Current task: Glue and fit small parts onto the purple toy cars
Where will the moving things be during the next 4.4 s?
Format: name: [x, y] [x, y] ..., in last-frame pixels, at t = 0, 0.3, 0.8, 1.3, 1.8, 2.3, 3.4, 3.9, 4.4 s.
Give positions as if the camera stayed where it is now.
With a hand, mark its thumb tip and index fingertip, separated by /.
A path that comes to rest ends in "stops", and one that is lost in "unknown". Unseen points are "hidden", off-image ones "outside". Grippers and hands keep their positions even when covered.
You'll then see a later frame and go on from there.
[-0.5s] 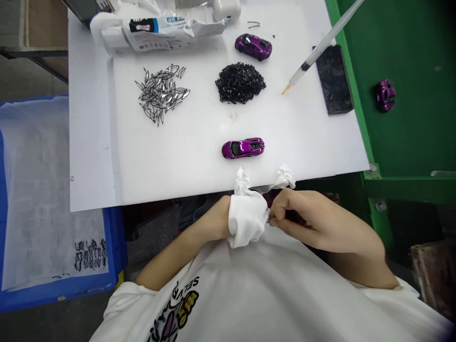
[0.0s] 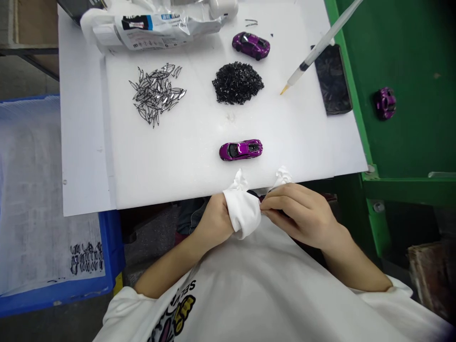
purple toy car: [385, 103] [385, 103] [385, 103] [385, 103] [385, 103] [385, 103] hidden hidden [272, 123]
white wiping cloth: [242, 208] [237, 212] [230, 198] stops
left hand: [253, 214]/[254, 214] [236, 219]/[238, 226] [226, 153]/[229, 142] [238, 136]/[241, 134] [224, 144]/[229, 144] [225, 145]/[232, 142] [230, 152]/[234, 135] [231, 153]/[237, 138] [230, 154]/[236, 133]
right hand: [263, 208]/[261, 209] [294, 193]/[290, 194] [265, 151]/[262, 147] [255, 132]/[253, 134] [263, 123]/[257, 113] [265, 123]/[256, 117] [428, 84]/[416, 75] unknown

